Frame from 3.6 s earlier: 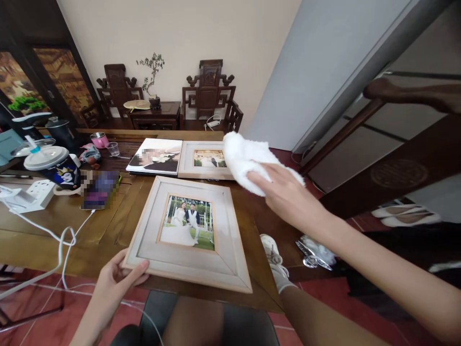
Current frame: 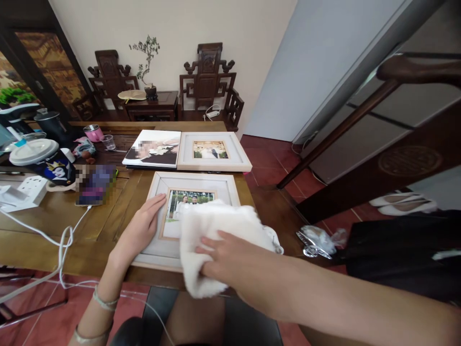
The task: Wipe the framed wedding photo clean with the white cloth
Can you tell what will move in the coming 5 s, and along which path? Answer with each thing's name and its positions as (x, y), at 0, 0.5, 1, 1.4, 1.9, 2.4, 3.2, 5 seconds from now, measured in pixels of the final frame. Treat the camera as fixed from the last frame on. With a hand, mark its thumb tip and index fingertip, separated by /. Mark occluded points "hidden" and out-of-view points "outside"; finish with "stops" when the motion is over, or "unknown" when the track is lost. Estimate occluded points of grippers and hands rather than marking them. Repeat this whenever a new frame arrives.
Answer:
white cloth: (220, 240) (240, 184) (235, 172) (230, 161) (223, 241) (214, 185) (189, 177) (199, 234)
left hand: (157, 211)/(169, 200) (159, 212)/(170, 201) (160, 211)/(170, 199) (161, 211)/(170, 199) (156, 210)/(168, 197) (153, 211)/(167, 198) (158, 209)/(160, 187) (160, 208)/(167, 196)
right hand: (224, 283)/(201, 281) (248, 202)/(220, 201) unknown

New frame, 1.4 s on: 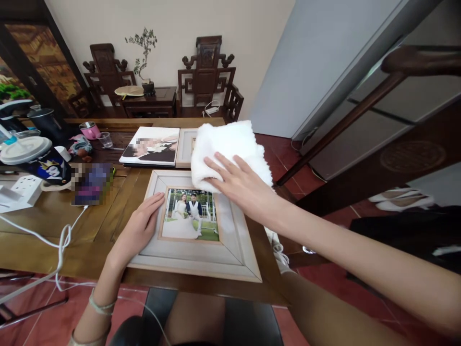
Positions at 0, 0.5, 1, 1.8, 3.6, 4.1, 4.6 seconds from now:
white cloth: (230, 159) (223, 242) (213, 183) (188, 175) (198, 234) (216, 240) (277, 225)
left hand: (158, 211)/(168, 198) (154, 210)/(166, 196) (151, 211)/(166, 198) (155, 209)/(157, 186) (158, 208)/(165, 195) stops
right hand: (235, 188)/(203, 181) (239, 298)/(191, 262) (215, 212)/(189, 198) (181, 198)/(164, 188) (203, 280)/(179, 274) (220, 308)/(191, 277) (263, 249)/(251, 260)

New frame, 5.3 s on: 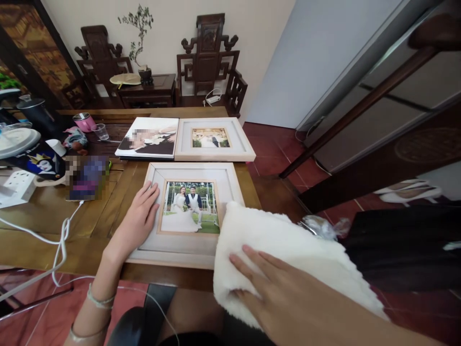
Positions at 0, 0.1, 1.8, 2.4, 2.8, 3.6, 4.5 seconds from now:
white cloth: (285, 259) (273, 242) (256, 229) (262, 226) (231, 194) hidden (209, 203)
right hand: (239, 305)/(230, 288) (245, 280)/(227, 268) (256, 242)/(227, 248) (249, 272)/(230, 262) (237, 219)/(199, 206) unknown

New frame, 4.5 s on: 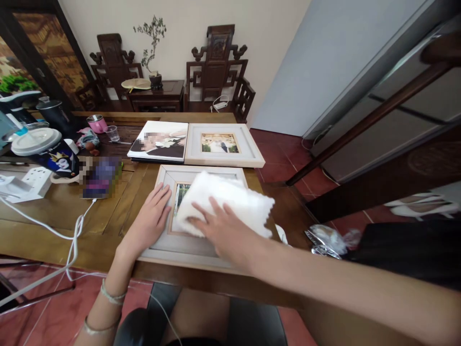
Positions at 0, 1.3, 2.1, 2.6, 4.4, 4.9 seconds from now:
white cloth: (222, 206) (194, 182) (242, 239) (266, 240) hidden (254, 179)
left hand: (171, 207)/(175, 191) (163, 204)/(158, 176) (169, 206)/(174, 190) stops
right hand: (223, 243)/(185, 219) (164, 204)/(159, 196) (210, 282)/(206, 280) (234, 273)/(231, 282) unknown

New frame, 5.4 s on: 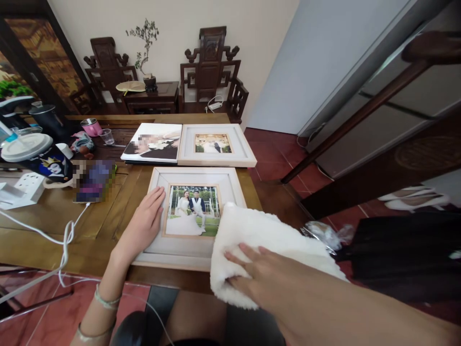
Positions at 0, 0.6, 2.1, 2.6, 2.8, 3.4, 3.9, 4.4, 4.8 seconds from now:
white cloth: (267, 253) (234, 171) hidden (225, 195) (229, 240) (213, 171) (213, 236) (210, 191) (205, 231)
right hand: (245, 302)/(226, 289) (229, 190)/(208, 184) unknown

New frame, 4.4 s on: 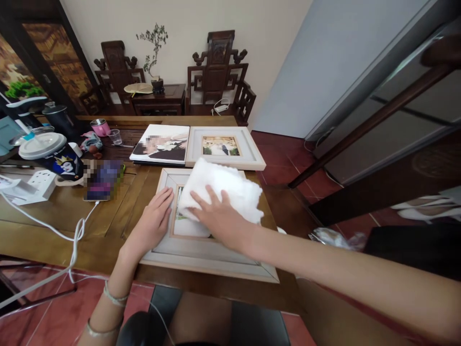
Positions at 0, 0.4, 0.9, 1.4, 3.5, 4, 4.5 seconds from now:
white cloth: (220, 193) (217, 233) (197, 185) (200, 205) (261, 242) (267, 186) (295, 243)
left hand: (171, 208)/(178, 193) (170, 208)/(177, 193) (167, 206)/(165, 181) (167, 208)/(169, 187) (169, 207)/(178, 195) stops
right hand: (217, 224)/(187, 209) (229, 274)/(181, 259) (180, 210)/(168, 203) (190, 229)/(176, 233) (257, 282)/(243, 289) (273, 203)/(245, 210) (280, 279)/(266, 285)

